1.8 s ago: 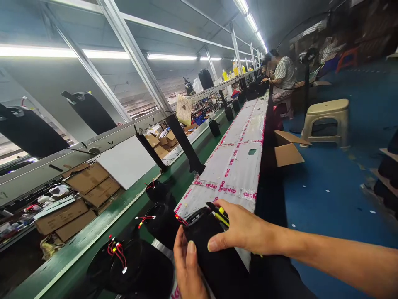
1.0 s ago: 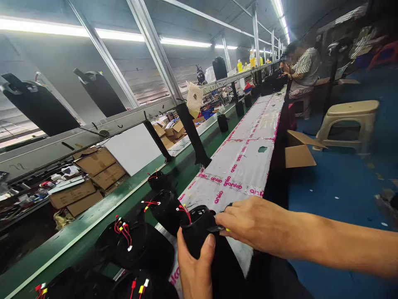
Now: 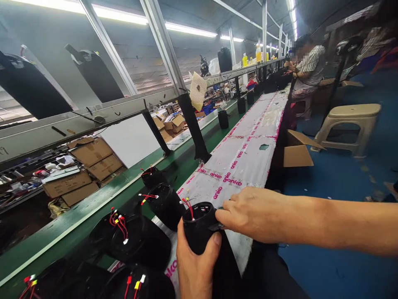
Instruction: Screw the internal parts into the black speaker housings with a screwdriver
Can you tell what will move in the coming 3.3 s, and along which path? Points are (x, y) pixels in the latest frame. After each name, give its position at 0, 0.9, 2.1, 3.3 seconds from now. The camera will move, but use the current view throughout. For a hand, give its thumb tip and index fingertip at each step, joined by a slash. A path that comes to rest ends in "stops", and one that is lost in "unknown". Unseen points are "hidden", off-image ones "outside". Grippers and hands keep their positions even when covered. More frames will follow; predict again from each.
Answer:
yellow and black hand tool: (223, 227) (224, 219) (225, 221) (229, 223)

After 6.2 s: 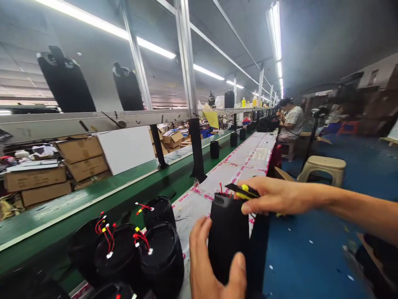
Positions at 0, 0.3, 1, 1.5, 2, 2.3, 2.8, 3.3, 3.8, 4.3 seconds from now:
yellow and black hand tool: (244, 190) (245, 220) (243, 241) (243, 244) (244, 243) (240, 239) (240, 240) (238, 241) (238, 234) (240, 239)
black speaker housing with wires: (229, 234) (229, 259) (222, 253) (223, 252) (224, 252) (219, 251) (220, 250) (221, 249) (219, 244) (222, 247)
right hand: (243, 212)/(249, 207) (247, 248)/(243, 237) (243, 245)/(247, 249) (255, 244)/(253, 250) (242, 244)/(242, 240) (237, 245)/(243, 242) (237, 246)/(245, 243) (241, 246)/(244, 243) (236, 238)/(237, 236) (239, 244)/(246, 243)

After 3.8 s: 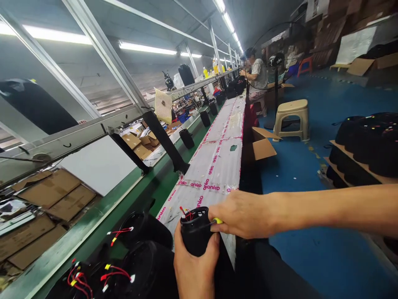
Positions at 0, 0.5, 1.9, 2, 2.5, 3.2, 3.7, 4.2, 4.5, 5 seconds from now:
yellow and black hand tool: (218, 221) (221, 224) (214, 214) (218, 206) (221, 210) (218, 211) (219, 204) (221, 210) (221, 212) (218, 214)
black speaker housing with wires: (200, 242) (204, 241) (200, 233) (201, 236) (204, 233) stops
left hand: (210, 228)/(187, 216) (215, 226)/(189, 213) (210, 223)/(175, 213) (210, 227)/(179, 212) (209, 222)/(189, 206) (209, 224)/(188, 208) (210, 223)/(189, 208) (212, 224)/(187, 209) (214, 222)/(187, 210) (213, 224)/(185, 213)
right hand: (216, 227)/(217, 223) (220, 230)/(226, 226) (208, 238)/(207, 218) (210, 233)/(208, 216) (216, 221)/(224, 210) (211, 221)/(218, 207) (211, 216)/(218, 208) (214, 220)/(223, 210) (214, 220)/(223, 211) (212, 223)/(222, 210)

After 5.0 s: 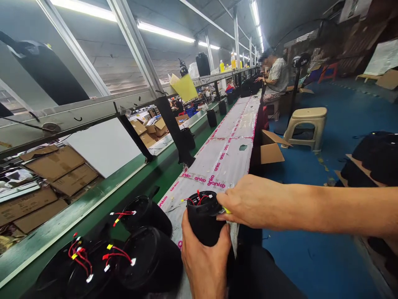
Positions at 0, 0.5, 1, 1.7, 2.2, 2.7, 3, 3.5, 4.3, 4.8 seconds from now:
yellow and black hand tool: (226, 211) (220, 210) (222, 208) (216, 195) (221, 200) (228, 205) (231, 202) (217, 213) stops
left hand: (218, 220)/(189, 206) (215, 219)/(187, 207) (215, 217)/(187, 209) (216, 222)/(189, 206) (214, 222)/(183, 210) (209, 218)/(194, 211) (206, 218)/(191, 211) (206, 217)/(190, 209) (208, 218)/(191, 208) (211, 217)/(192, 210)
right hand: (218, 219)/(230, 208) (214, 220)/(226, 206) (213, 219)/(223, 204) (208, 213)/(200, 193) (212, 211)/(207, 207) (226, 210)/(216, 207) (234, 208)/(221, 202) (231, 202)/(222, 208) (234, 201)/(222, 205) (232, 199)/(227, 204)

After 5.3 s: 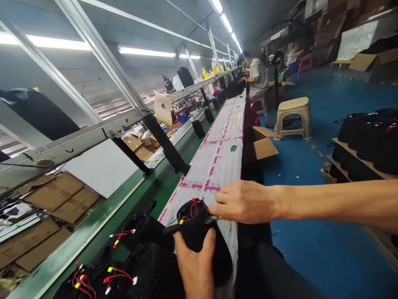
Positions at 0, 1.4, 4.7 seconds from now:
yellow and black hand tool: (214, 217) (220, 207) (203, 202)
black speaker housing with wires: (203, 238) (213, 234) (165, 211)
left hand: (204, 224)/(190, 221) (212, 229)/(197, 218) (189, 249)/(187, 220)
right hand: (218, 212)/(217, 211) (217, 211)/(222, 206) (196, 219)/(199, 209)

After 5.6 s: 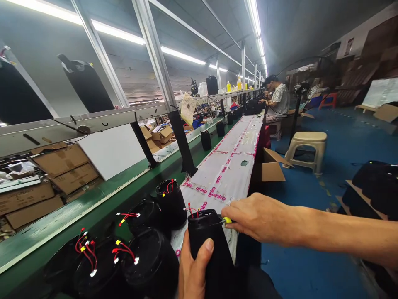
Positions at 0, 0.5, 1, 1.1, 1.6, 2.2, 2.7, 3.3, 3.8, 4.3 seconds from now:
left hand: (208, 233)/(201, 218) (210, 234)/(201, 218) (218, 235)/(201, 219) (219, 236)/(200, 218) (214, 237)/(201, 217) (220, 238)/(197, 214) (221, 239)/(197, 213) (221, 238)/(194, 213) (218, 235)/(193, 215) (212, 235)/(192, 217)
right hand: (229, 226)/(231, 221) (229, 226)/(232, 222) (239, 222)/(236, 224) (240, 220)/(238, 224) (229, 226)/(235, 223) (228, 230)/(233, 226) (228, 230)/(234, 227) (228, 230)/(235, 225) (236, 224)/(233, 225) (222, 221)/(227, 217)

